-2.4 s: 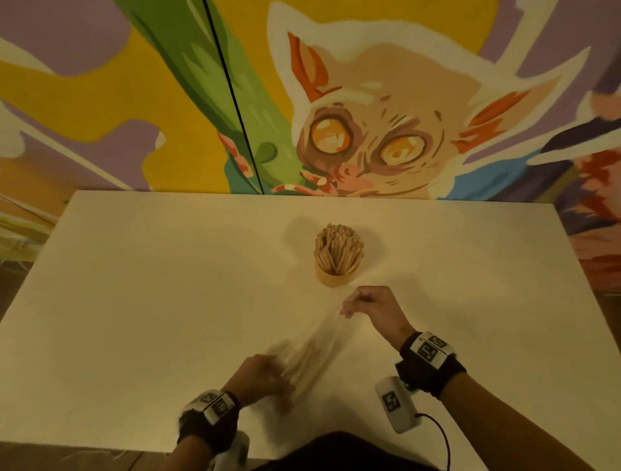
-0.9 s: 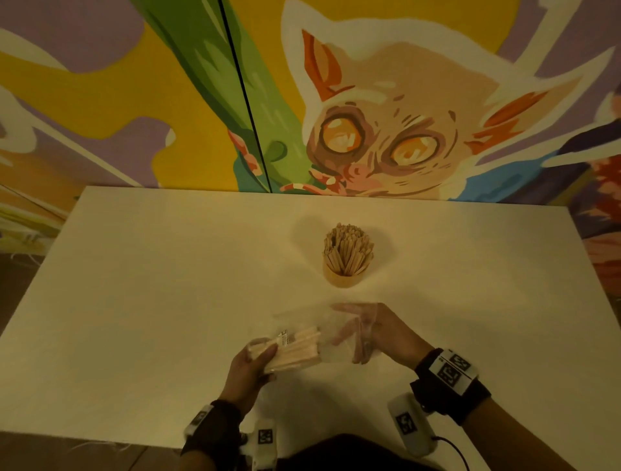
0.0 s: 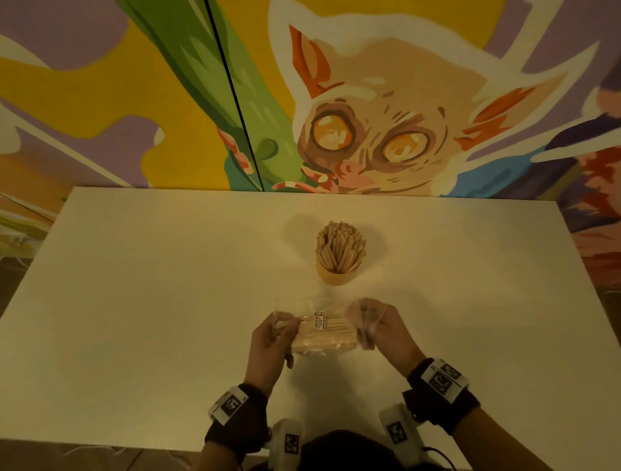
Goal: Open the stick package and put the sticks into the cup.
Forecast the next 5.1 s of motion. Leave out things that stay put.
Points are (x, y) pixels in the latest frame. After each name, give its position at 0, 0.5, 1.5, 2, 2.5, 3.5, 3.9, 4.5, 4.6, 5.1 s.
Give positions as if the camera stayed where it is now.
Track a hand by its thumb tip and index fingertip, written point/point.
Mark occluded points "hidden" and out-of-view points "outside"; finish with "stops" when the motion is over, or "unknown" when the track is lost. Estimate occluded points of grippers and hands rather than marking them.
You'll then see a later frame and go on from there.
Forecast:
clear plastic stick bag: (325, 327) (318, 318) (296, 321) (294, 321) (299, 326) (321, 323) (309, 339) (303, 336) stops
bunch of wooden sticks: hidden (284, 335) (258, 352) (261, 350) (265, 351) (287, 338) (281, 338) (284, 340) (283, 339) (300, 347)
left hand: (293, 322)/(296, 329) (254, 329)/(261, 332) (229, 353)/(236, 351) (234, 351)/(242, 352) (239, 347)/(244, 349) (263, 339)/(265, 338) (257, 339)/(257, 343) (260, 339)/(261, 347) (261, 336)/(263, 345) (279, 330)/(273, 345)
right hand: (355, 316)/(349, 319) (395, 288)/(392, 293) (329, 250)/(332, 253) (318, 266)/(332, 221) (324, 236)/(326, 228) (379, 297)/(368, 307) (357, 335)/(343, 331) (334, 304)/(325, 348) (330, 309)/(310, 328) (317, 333)/(312, 320)

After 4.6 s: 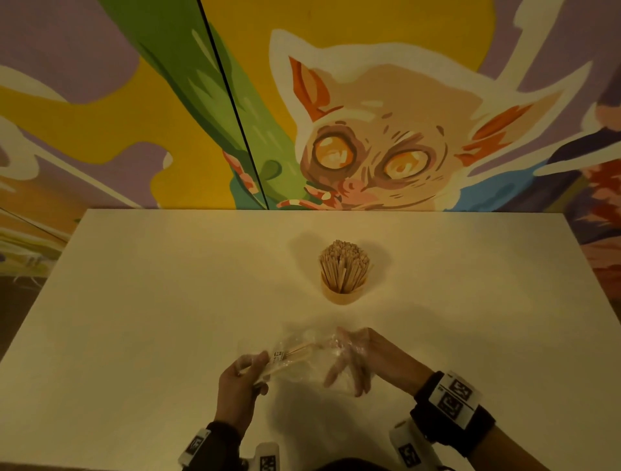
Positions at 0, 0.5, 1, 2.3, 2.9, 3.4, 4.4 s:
clear plastic stick bag: (306, 356) (306, 355) (313, 340) (330, 342) (312, 333) (283, 340) (271, 331)
bunch of wooden sticks: (288, 359) (304, 368) (318, 346) (333, 348) (351, 336) (427, 355) (346, 353)
left hand: (265, 357)/(267, 366) (284, 350)/(278, 366) (278, 324)/(287, 334) (304, 323)/(313, 322) (255, 315)/(269, 314) (238, 351)/(222, 344) (347, 361)/(335, 383)
right hand: (333, 330)/(314, 349) (322, 354)/(317, 340) (352, 324)/(337, 341) (347, 329)/(351, 337) (364, 325)/(366, 339) (446, 347)/(448, 364) (338, 328)/(352, 351)

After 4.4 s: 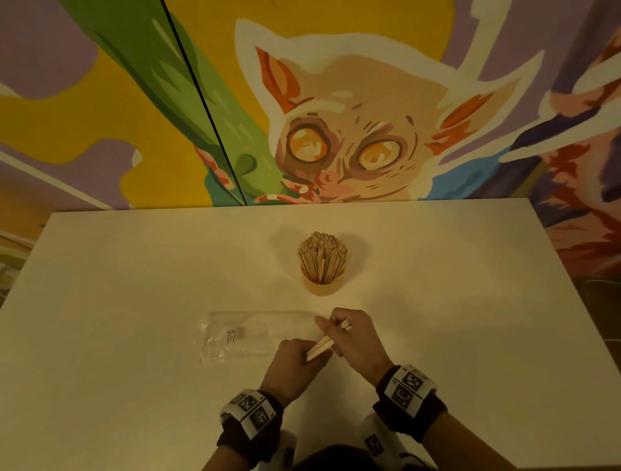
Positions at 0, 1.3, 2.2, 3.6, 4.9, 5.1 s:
clear plastic stick bag: (260, 335) (260, 335) (260, 335) (260, 335) (320, 342) (322, 351)
bunch of wooden sticks: (327, 341) (356, 258) hidden hidden hidden hidden
left hand: (329, 349)/(317, 371) (337, 284)/(315, 248) (338, 278)/(319, 254) (273, 297)/(263, 275) (200, 348)/(207, 348) (276, 321)/(276, 299)
right hand: (318, 317)/(332, 339) (360, 234)/(371, 250) (290, 259)/(301, 240) (327, 250)/(322, 231) (368, 298)/(352, 291) (348, 299)/(331, 300)

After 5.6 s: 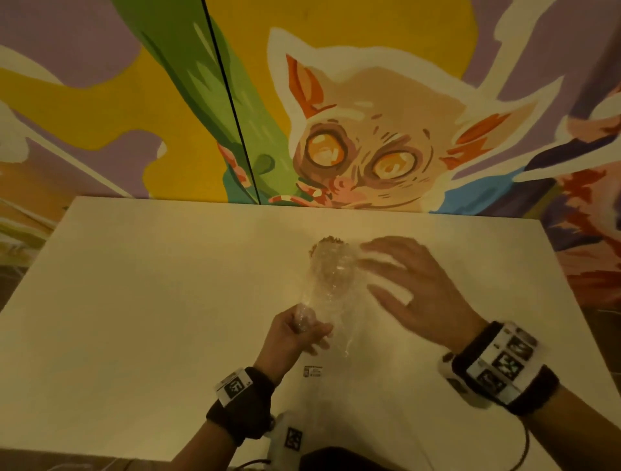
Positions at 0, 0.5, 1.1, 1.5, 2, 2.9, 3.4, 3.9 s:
clear plastic stick bag: (328, 316) (321, 362) (324, 336) (317, 295) (324, 344) (297, 330) (283, 324) (290, 292)
left hand: (329, 325)/(319, 327) (316, 317)/(319, 310) (304, 305)/(303, 304) (290, 297)/(282, 307) (291, 303)/(292, 299) (283, 304)/(269, 275) (266, 316)/(249, 293) (284, 292)/(274, 271)
right hand: (371, 285)/(358, 260) (337, 336)/(329, 301) (344, 318)/(341, 319) (332, 316)/(331, 313) (348, 293)/(340, 289) (318, 320)/(317, 292) (326, 332)/(325, 325) (368, 327)/(352, 361)

